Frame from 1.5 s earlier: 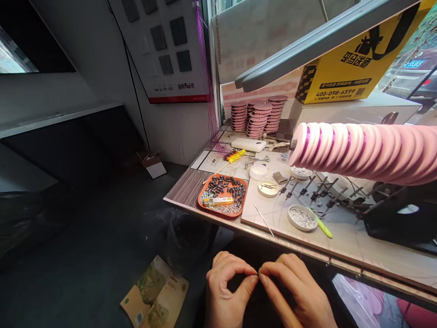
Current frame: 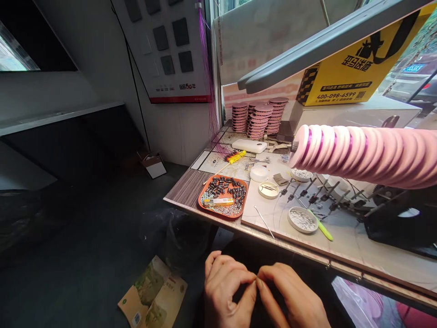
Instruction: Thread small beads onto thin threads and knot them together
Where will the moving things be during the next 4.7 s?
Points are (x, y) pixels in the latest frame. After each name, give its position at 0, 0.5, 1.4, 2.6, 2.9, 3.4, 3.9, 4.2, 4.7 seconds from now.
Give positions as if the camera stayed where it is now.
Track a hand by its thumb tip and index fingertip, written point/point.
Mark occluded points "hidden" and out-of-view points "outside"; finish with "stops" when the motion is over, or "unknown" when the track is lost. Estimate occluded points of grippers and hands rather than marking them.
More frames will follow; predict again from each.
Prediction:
thin purple thread: hidden hidden hidden hidden (264, 267) (279, 257) (283, 259) (281, 251) (280, 251)
left hand: (248, 276)/(254, 286) (250, 275)/(255, 285) (251, 271)/(257, 285) (266, 262)/(265, 270) (269, 270)/(266, 279) (269, 258)/(277, 266) (273, 256)/(278, 261) (275, 256)/(277, 261) (275, 256)/(277, 258)
right hand: (264, 280)/(260, 286) (265, 282)/(262, 286) (266, 278)/(264, 281) (269, 271)/(269, 283) (269, 273)/(265, 279) (316, 226)/(311, 227) (313, 214)/(304, 220) (309, 213)/(297, 217) (307, 211)/(308, 218)

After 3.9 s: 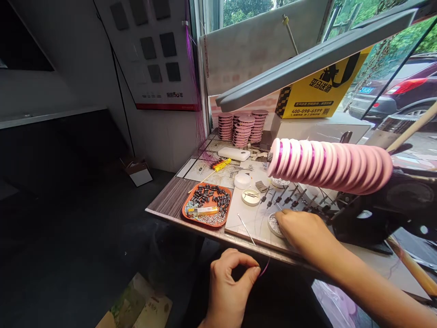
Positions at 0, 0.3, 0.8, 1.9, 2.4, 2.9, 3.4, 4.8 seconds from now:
thin purple thread: (264, 269) (262, 261) (262, 260) (257, 257) (256, 258) hidden hidden (255, 260)
left hand: (255, 267)/(260, 272) (257, 266)/(258, 272) (257, 266)/(259, 269) (263, 272)/(263, 283) (259, 275)/(260, 283) (257, 272)/(264, 283) (243, 253)/(241, 259) (246, 260)/(244, 264)
right hand: (291, 221)/(284, 228) (287, 221)/(278, 225) (286, 219)/(287, 226) (267, 272)/(275, 292) (263, 271)/(275, 292) (275, 253)/(285, 275) (262, 274)/(254, 269) (253, 273)/(251, 282)

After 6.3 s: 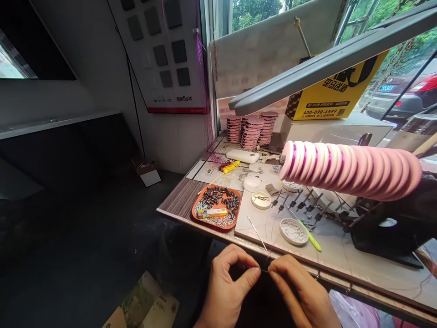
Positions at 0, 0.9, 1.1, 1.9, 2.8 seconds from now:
thin purple thread: (265, 271) (256, 273) (254, 275) (252, 265) (253, 268)
left hand: (262, 269)/(260, 276) (250, 272)/(254, 280) (242, 274)/(248, 282) (223, 218)/(229, 223) (228, 223)/(230, 226)
right hand: (276, 275)/(272, 283) (267, 277)/(260, 279) (264, 278)/(259, 282) (263, 271)/(260, 273) (264, 275)/(262, 276)

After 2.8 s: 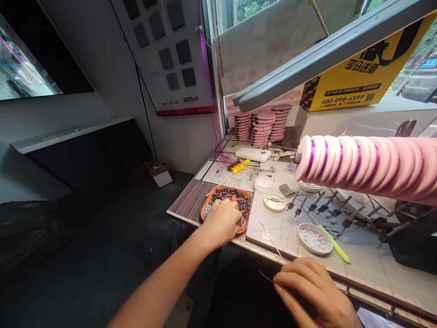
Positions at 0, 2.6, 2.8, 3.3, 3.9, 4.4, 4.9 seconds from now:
thin purple thread: (266, 277) (263, 301) (267, 303) (301, 269) (276, 248) stops
small dark bead: hidden (267, 307) (269, 306) (312, 278) hidden hidden hidden
left hand: (238, 226)/(240, 229) (259, 306)/(254, 297) (261, 310)/(260, 302) (267, 272)/(286, 261) (259, 283)/(277, 275) (264, 283)/(273, 292) (268, 281)/(275, 295)
right hand: (279, 286)/(277, 288) (277, 314)/(274, 318) (277, 313)/(273, 312) (319, 287)/(318, 288) (283, 248)/(280, 254) (285, 245)/(280, 255) (287, 243)/(283, 258)

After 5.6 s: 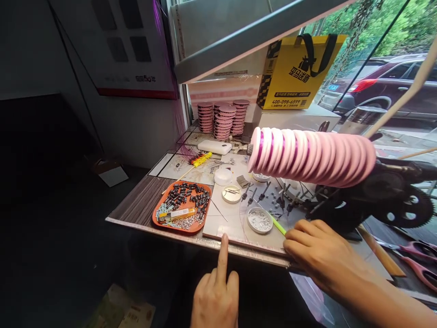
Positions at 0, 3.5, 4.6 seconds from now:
thin purple thread: (256, 245) (253, 263) (251, 251)
left hand: (218, 290)/(232, 292) (253, 267)/(245, 273) (258, 255)/(249, 256)

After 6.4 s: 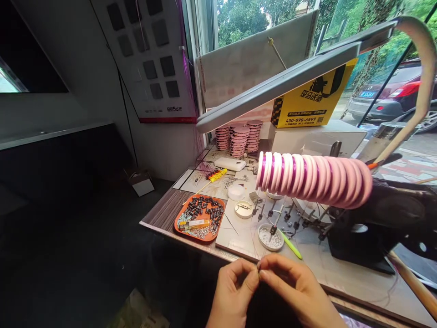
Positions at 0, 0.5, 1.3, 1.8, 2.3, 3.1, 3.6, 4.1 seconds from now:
thin purple thread: (258, 268) (259, 269) (261, 273) (266, 276) (299, 292) (279, 270) (275, 268) (278, 278)
left hand: (262, 271)/(264, 286) (266, 275)/(266, 294) (267, 288)/(267, 290) (271, 288)/(267, 290) (310, 319)/(302, 321) (278, 275)/(283, 287) (277, 275)/(276, 282) (276, 283)/(273, 295)
right hand: (260, 271)/(259, 274) (261, 270)/(264, 281) (263, 274)/(266, 285) (300, 292)/(296, 294) unknown

